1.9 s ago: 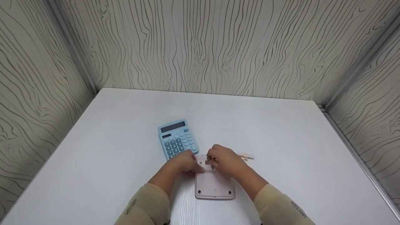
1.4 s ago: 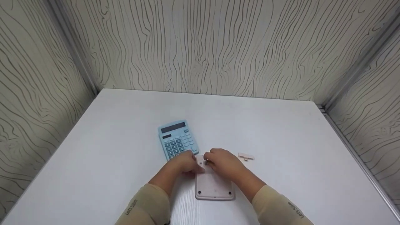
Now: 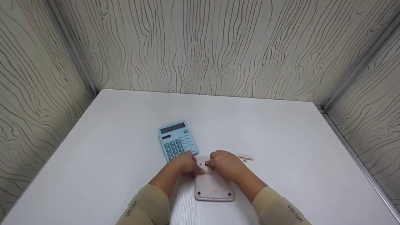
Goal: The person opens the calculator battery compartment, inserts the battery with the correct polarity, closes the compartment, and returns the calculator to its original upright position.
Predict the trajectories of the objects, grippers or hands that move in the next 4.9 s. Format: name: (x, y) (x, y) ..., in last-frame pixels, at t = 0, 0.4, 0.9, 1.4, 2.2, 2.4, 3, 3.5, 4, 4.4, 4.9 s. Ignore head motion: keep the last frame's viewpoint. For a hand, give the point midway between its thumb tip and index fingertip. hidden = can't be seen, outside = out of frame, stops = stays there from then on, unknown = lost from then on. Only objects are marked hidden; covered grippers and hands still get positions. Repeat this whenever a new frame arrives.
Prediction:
pink battery cover: (246, 157) (246, 157) (246, 157) (246, 157) hidden hidden (242, 156) (241, 156) (241, 155) (239, 152) (227, 152)
right hand: (214, 171) (213, 171) (214, 172) (213, 170) (234, 158) (240, 158) (247, 163) (248, 163) (250, 162) (248, 159) (234, 160)

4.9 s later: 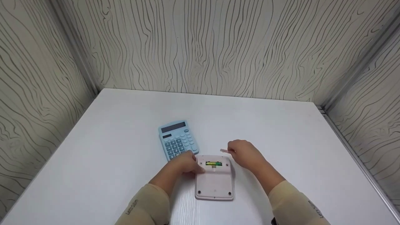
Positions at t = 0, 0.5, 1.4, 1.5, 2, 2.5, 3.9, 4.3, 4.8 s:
pink battery cover: (227, 151) (216, 156) (212, 159) (211, 160) (210, 162) (210, 163) (211, 163) (214, 164) (214, 164)
right hand: (234, 159) (222, 163) (218, 169) (217, 169) (219, 171) (218, 172) (221, 173) (227, 174) (229, 174)

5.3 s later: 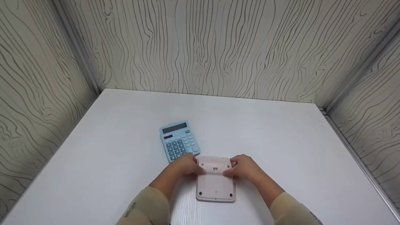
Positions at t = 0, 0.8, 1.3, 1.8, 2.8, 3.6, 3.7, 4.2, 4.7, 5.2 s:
pink calculator: (216, 179) (220, 172) (221, 166) (225, 162) (226, 151) (220, 150) (219, 150) (214, 145) (211, 141) (219, 139)
pink battery cover: (216, 165) (220, 159) (223, 155) (228, 149) hidden hidden hidden hidden hidden hidden
left hand: (207, 174) (211, 165) (216, 159) (223, 154) (226, 146) (228, 145) (228, 145) (220, 140) (215, 137) (217, 141)
right hand: (231, 172) (233, 165) (231, 157) (230, 150) (232, 139) (227, 139) (227, 139) (225, 139) (224, 144) (239, 141)

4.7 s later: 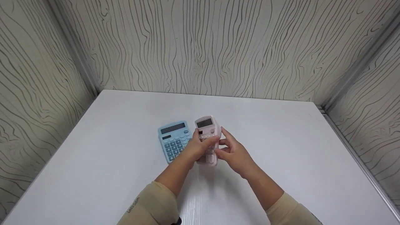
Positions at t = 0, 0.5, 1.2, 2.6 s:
pink calculator: (209, 141) (217, 139) (227, 134) (229, 137)
left hand: (213, 137) (215, 140) (217, 146) (219, 146)
right hand: (222, 144) (237, 141) (248, 137) (247, 149)

